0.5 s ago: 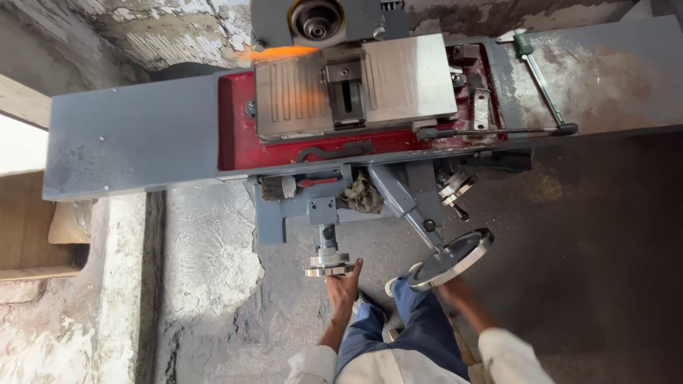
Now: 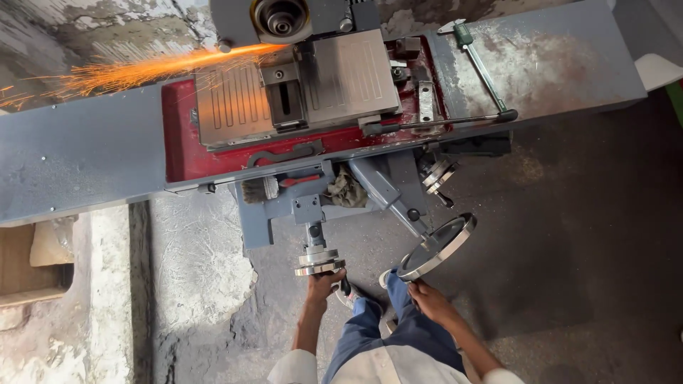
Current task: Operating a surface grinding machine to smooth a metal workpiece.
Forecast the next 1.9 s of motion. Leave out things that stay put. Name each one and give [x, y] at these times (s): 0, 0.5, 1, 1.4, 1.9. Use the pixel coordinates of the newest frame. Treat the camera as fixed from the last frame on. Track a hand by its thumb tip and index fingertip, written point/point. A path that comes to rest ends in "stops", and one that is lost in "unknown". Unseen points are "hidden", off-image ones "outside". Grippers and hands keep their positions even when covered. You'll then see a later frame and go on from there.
left hand: [346, 273]/[338, 264] [345, 277]/[337, 271] [335, 275]/[325, 268] [332, 274]/[323, 266] [302, 278]/[294, 271]
right hand: [413, 284]/[415, 292] [484, 240]/[487, 253] [425, 286]/[427, 280] [455, 276]/[455, 282] [435, 289]/[437, 299]

